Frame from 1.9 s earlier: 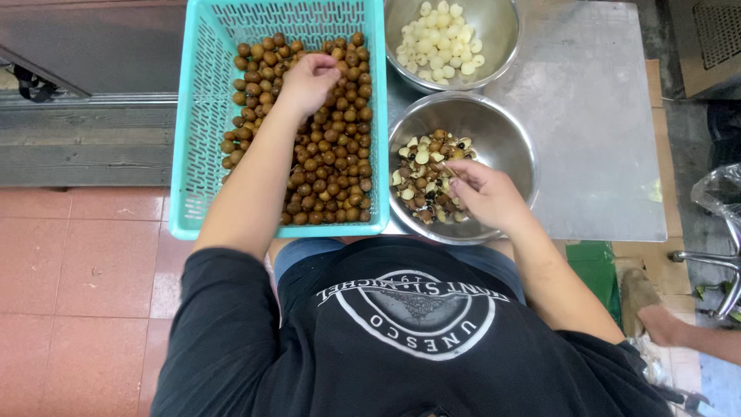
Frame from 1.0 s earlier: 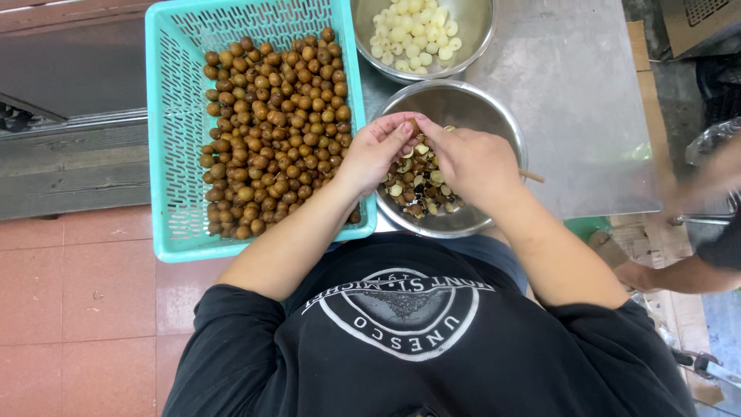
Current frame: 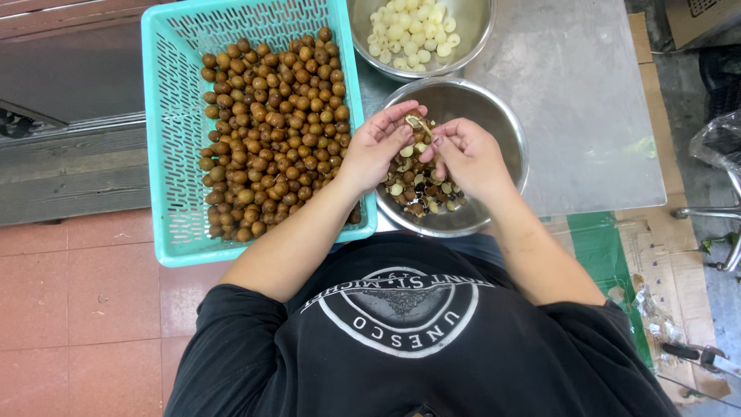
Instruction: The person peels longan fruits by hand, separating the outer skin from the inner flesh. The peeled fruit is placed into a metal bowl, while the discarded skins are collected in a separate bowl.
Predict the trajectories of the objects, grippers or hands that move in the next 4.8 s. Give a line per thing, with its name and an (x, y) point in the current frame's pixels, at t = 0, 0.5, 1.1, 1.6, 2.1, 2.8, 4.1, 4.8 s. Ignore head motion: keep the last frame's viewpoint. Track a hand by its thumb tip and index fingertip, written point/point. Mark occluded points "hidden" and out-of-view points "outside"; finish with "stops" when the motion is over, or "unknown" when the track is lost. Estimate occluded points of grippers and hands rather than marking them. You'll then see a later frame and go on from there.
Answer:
wooden-handled pitting tool: (434, 139) (431, 136) (440, 145) (525, 172) (428, 161) (419, 147) (455, 126) (459, 114)
longan fruit: (416, 122) (418, 127) (421, 138) (415, 148) (421, 158) (410, 144) (418, 127) (414, 128)
left hand: (408, 133)/(415, 107) (413, 136)/(419, 120) (415, 139)/(419, 127) (408, 123)/(415, 160) (423, 147)/(412, 168) (403, 114)/(410, 155) (410, 138)/(416, 112) (403, 131)/(416, 117)
right hand: (437, 139)/(434, 136) (434, 142)/(440, 135) (436, 147)/(444, 144) (430, 160)/(434, 154) (432, 168)/(441, 175) (422, 148)/(418, 159) (434, 134)/(432, 124) (448, 129)/(450, 123)

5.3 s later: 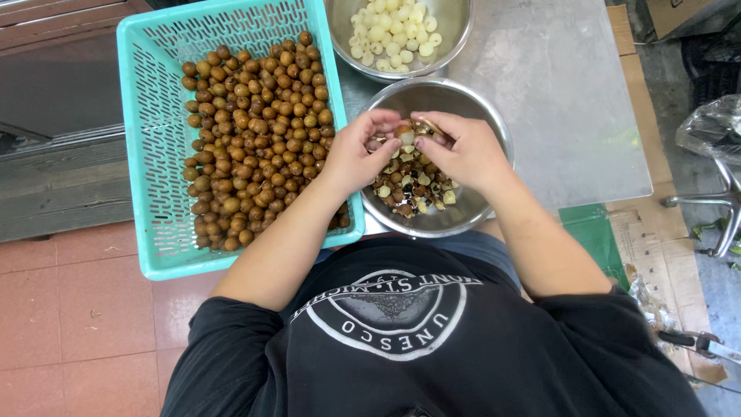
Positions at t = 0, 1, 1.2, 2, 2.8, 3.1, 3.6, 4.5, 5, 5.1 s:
wooden-handled pitting tool: (435, 130) (445, 125) (444, 125) (423, 141) (437, 75) (442, 53) (444, 138) (428, 165) (439, 153) (528, 178)
longan fruit: (406, 134) (410, 134) (409, 139) (401, 121) (425, 103) hidden hidden hidden hidden hidden
left hand: (399, 142)/(401, 121) (400, 135)/(404, 121) (399, 138)/(405, 128) (395, 131)/(396, 110) (396, 144)/(403, 131) (354, 112)/(358, 90) (264, 144)/(276, 123) (322, 166)/(319, 146) (386, 124)/(398, 104) (395, 130)/(406, 109)
right hand: (424, 145)/(419, 119) (425, 133)/(419, 121) (420, 134)/(417, 129) (430, 150)/(416, 114) (432, 112)/(430, 80) (445, 47)/(447, 2) (453, 150)/(446, 121) (430, 169)/(414, 153) (429, 152)/(419, 116) (432, 148)/(420, 110)

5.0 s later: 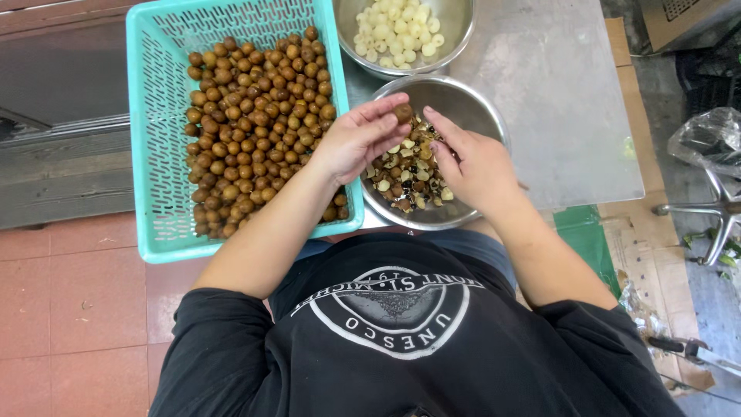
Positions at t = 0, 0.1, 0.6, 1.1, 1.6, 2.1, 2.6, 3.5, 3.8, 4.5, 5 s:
wooden-handled pitting tool: (446, 149) (532, 176) (536, 166) (512, 162) (441, 137) (437, 136) (445, 136) (428, 142) (537, 163) hidden hidden
longan fruit: (402, 114) (410, 118) (413, 134) (409, 128) (407, 131) (416, 127) hidden hidden hidden hidden hidden
longan fruit: hidden hidden hidden hidden hidden hidden hidden (395, 118) (408, 124) (407, 127) (414, 152)
left hand: (394, 119)/(405, 99) (402, 126)/(413, 105) (402, 132)/(415, 122) (402, 127)/(408, 123) (401, 132)/(408, 113) (418, 148)/(421, 121) (301, 124)/(317, 117) (386, 122)/(400, 100) (399, 122)/(412, 113) (399, 125)/(410, 125) (408, 147)/(417, 150)
right hand: (436, 148)/(428, 112) (439, 144)/(428, 106) (435, 156)/(414, 126) (425, 141)/(410, 120) (444, 150)/(444, 128) (442, 143)/(437, 134) (452, 143)/(438, 142) (428, 147)/(416, 116) (434, 146)/(416, 112) (420, 140)/(411, 117) (449, 120)/(437, 109)

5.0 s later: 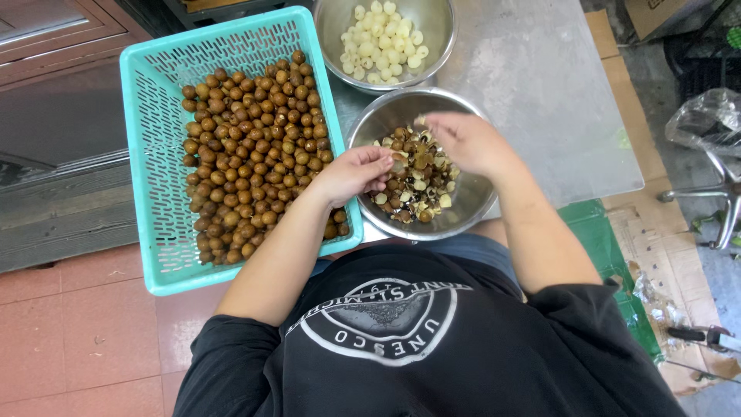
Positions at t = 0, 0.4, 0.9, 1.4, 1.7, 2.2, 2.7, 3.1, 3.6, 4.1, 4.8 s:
wooden-handled pitting tool: hidden hidden (419, 146) (405, 143) (404, 146) (492, 180) (501, 164) (501, 181) (406, 157) (420, 142) (416, 172)
longan fruit: (397, 160) (403, 155) (393, 137) (389, 130) (393, 139) (387, 157) (396, 152) (394, 159) (394, 154) (396, 146) (383, 128)
left hand: (391, 156)/(401, 158) (394, 151)/(400, 155) (388, 142)/(394, 119) (388, 146)/(387, 119) (393, 150)/(393, 125) (384, 129)/(391, 167) (387, 146)/(394, 147) (387, 147)/(383, 169) (386, 134)/(393, 173) (391, 159)/(392, 126) (371, 132)/(374, 116)
right hand: (426, 127)/(414, 117) (414, 144)/(398, 135) (416, 154)/(415, 139) (412, 150)/(407, 143) (413, 152)/(409, 143) (401, 164)/(408, 160) (406, 157)/(414, 156) (404, 169)/(406, 162) (411, 160)/(407, 174) (406, 147)/(405, 134) (412, 134)/(402, 144)

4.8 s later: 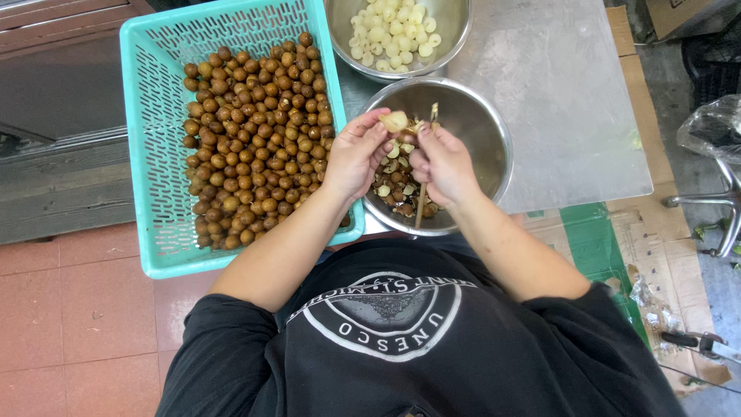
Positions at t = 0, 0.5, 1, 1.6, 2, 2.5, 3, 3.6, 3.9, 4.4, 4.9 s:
wooden-handled pitting tool: (426, 168) (414, 142) (483, 158) (448, 148) (425, 142) (398, 135) (523, 175) (521, 164) (505, 163) (429, 140) (421, 139)
longan fruit: (395, 122) (403, 129) (404, 140) (446, 49) hidden hidden hidden hidden hidden hidden hidden
longan fruit: hidden hidden hidden hidden hidden (362, 108) (397, 117) (400, 130) (404, 126) stops
left hand: (382, 125)/(386, 109) (400, 141)/(401, 118) (398, 138)/(403, 125) (387, 135)/(393, 123) (260, 138)/(267, 126) (347, 111)/(363, 92) (385, 121)/(401, 101) (393, 134)/(402, 118) (400, 122)/(406, 116) (399, 136)/(405, 109) (401, 141)/(403, 116)
right hand: (423, 129)/(413, 138) (419, 144)/(405, 112) (421, 143)/(398, 132) (450, 57)/(450, 26) (440, 103)/(435, 94) (413, 151)/(399, 124) (427, 146)/(410, 108) (422, 146)/(402, 121) (422, 139)/(406, 117) (434, 151)/(434, 136) (426, 142)/(422, 139)

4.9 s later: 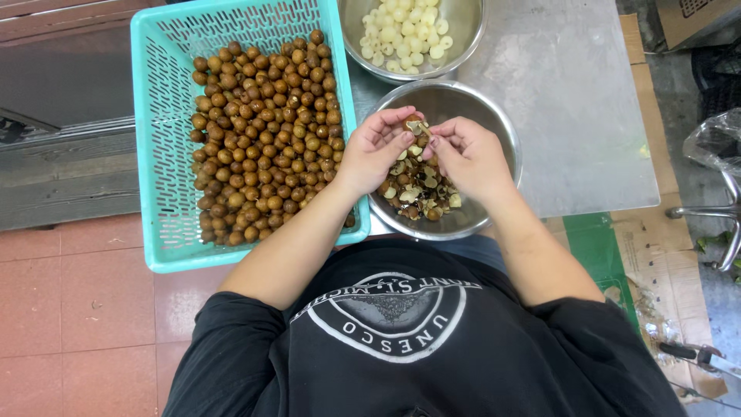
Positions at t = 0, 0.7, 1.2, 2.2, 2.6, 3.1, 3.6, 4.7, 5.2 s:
wooden-handled pitting tool: (430, 136) (523, 190) (533, 174) (419, 148) (454, 135) (436, 128) (446, 128) (442, 119) (441, 128)
longan fruit: (416, 123) (413, 153) (421, 144) (404, 143) (415, 132) (413, 128) (412, 129) (409, 122) (403, 121)
left hand: (409, 137)/(412, 111) (411, 128)/(415, 155) (416, 138)/(418, 136) (400, 121)/(405, 162) (407, 146)/(415, 123) (405, 134)/(413, 116) (405, 138)/(412, 116) (400, 126)/(405, 110) (395, 125)/(398, 112)
right hand: (434, 139)/(431, 135) (426, 158)/(439, 158) (433, 155)/(439, 150) (422, 150)/(420, 166) (445, 145)/(444, 141) (423, 130)/(422, 123) (431, 136)/(429, 123) (429, 123)/(434, 124) (432, 143)/(438, 144)

